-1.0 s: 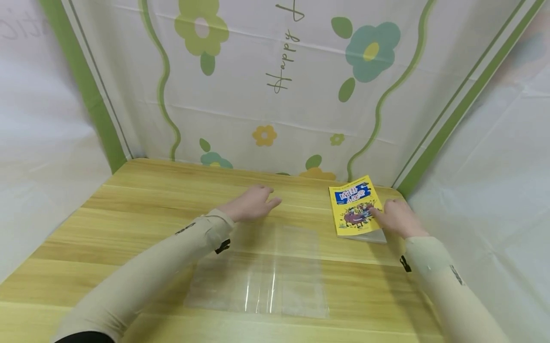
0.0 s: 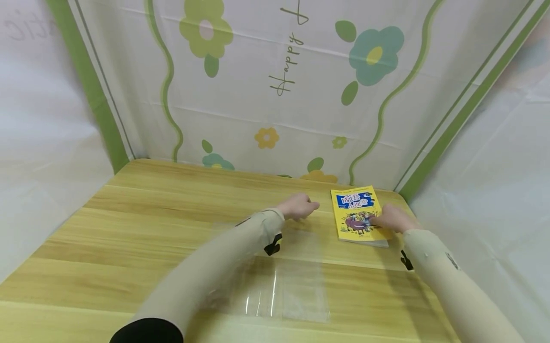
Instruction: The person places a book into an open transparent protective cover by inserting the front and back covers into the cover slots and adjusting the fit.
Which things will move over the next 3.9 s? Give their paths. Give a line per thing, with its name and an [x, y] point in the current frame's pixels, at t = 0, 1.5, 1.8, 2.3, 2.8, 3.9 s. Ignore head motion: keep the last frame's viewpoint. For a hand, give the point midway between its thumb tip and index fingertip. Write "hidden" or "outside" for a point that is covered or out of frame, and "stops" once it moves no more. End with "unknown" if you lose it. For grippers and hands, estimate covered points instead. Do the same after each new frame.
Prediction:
left hand: [314, 210] [333, 217] [334, 219] stops

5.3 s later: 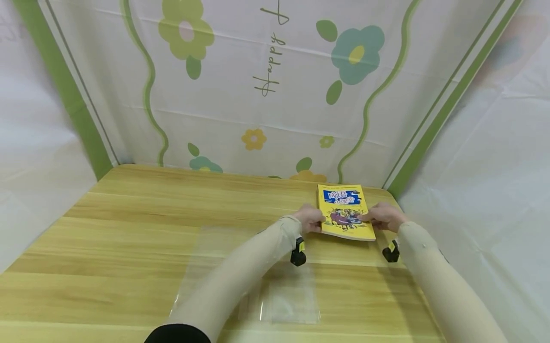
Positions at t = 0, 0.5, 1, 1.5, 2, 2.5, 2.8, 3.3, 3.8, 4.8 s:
yellow paperback book: [345, 211] [345, 210] [342, 210] [337, 212] [330, 214] [321, 216] [316, 218] [305, 220] [296, 225] [282, 237]
left hand: [325, 219] [325, 221] [323, 221] [318, 223] [310, 226] [300, 228] [293, 229] [281, 232] [271, 238] [256, 244]
right hand: [361, 220] [362, 218] [359, 217] [355, 220] [348, 221] [339, 223] [333, 224] [326, 225] [316, 229] [302, 234]

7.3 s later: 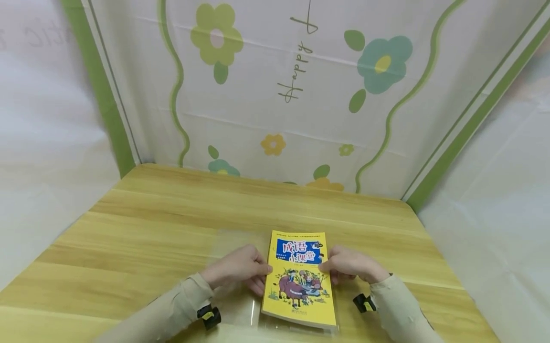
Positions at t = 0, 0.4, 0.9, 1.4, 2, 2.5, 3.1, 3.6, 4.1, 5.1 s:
right hand: [324, 277] [326, 275] [320, 277] [321, 278] [321, 277] [323, 278] [327, 277] [331, 272] [324, 264] [312, 254]

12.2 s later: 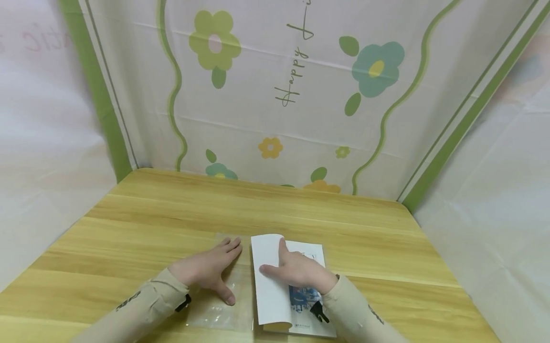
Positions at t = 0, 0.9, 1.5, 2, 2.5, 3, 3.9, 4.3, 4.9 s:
right hand: [273, 254] [268, 256] [265, 258] [263, 259] [261, 259] [260, 258] [258, 262] [257, 260] [257, 269]

